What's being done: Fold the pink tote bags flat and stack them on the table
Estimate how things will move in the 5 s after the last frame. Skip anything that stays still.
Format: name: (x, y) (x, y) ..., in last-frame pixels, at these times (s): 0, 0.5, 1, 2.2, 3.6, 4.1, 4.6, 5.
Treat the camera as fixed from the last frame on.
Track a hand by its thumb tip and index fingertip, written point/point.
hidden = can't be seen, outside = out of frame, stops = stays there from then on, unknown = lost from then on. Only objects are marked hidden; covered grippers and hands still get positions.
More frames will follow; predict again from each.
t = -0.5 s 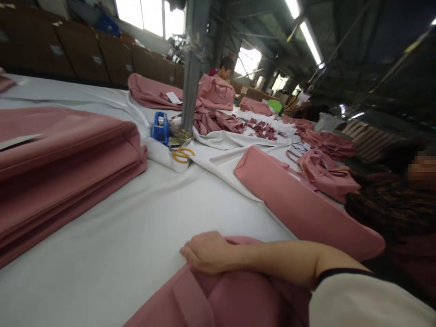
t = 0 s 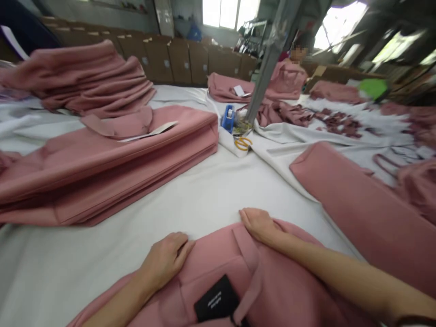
pink tote bag with tags: (228, 295) (237, 274) outside outside outside outside outside outside
right hand: (241, 213)/(242, 219) (265, 274)/(260, 239) (266, 261)/(262, 236) unknown

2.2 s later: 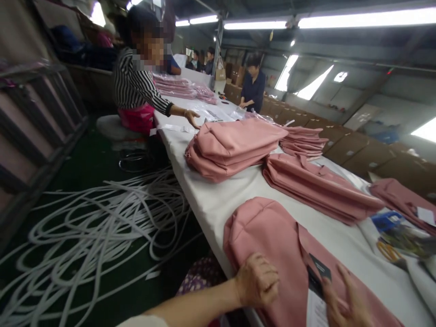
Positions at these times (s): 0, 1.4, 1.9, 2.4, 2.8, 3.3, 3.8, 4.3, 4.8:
pink tote bag with tags: (293, 277) (281, 257) (286, 260) (287, 257) (288, 259) (287, 258) (288, 264) (289, 267) (289, 269)
left hand: (278, 290)/(280, 287) (238, 218)/(233, 221) (239, 218)/(233, 222) (226, 215)/(225, 220) (229, 222)/(235, 221) (223, 216)/(222, 223) (231, 224)/(231, 227) (226, 222)/(227, 226) (230, 219)/(228, 230)

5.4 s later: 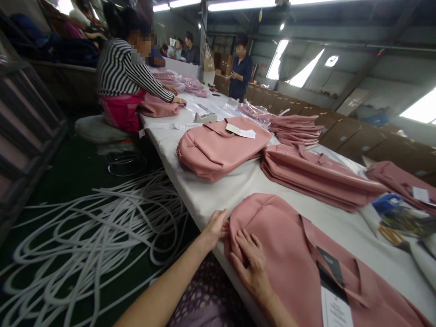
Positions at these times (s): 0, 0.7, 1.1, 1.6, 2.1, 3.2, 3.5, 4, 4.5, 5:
pink tote bag with tags: (305, 272) (305, 271) (287, 253) (269, 241) (266, 238) (270, 234) (271, 231) (285, 253) (301, 271) (323, 305)
left hand: (230, 214)/(230, 220) (227, 218)/(232, 221) (238, 237)/(242, 235) (251, 251)/(253, 250) (230, 216)/(232, 213) (230, 212)/(227, 218) (229, 211)/(228, 219) (224, 208)/(225, 216) (232, 215)/(231, 206) (263, 232)/(264, 214)
right hand: (234, 255)/(235, 237) (235, 255)/(235, 239) (250, 248)/(240, 241) (225, 211)/(229, 213) (237, 214)/(235, 219) (230, 208)/(234, 213) (229, 218)/(230, 202) (241, 236)/(239, 226) (239, 266)/(234, 243) (244, 274)/(244, 247)

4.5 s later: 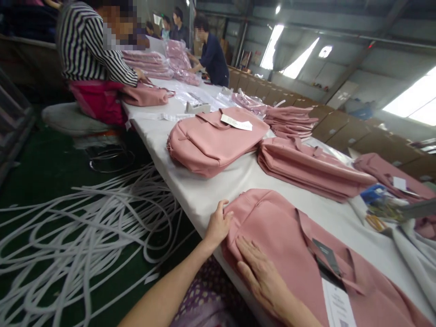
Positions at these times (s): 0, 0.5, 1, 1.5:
pink tote bag with tags: (303, 268) (325, 301) (301, 275) (293, 272)
left hand: (230, 212)/(229, 203) (263, 230)/(264, 211) (259, 251)/(265, 227) (260, 253)/(264, 228)
right hand: (240, 266)/(234, 242) (246, 274)/(244, 246) outside/(390, 311) outside

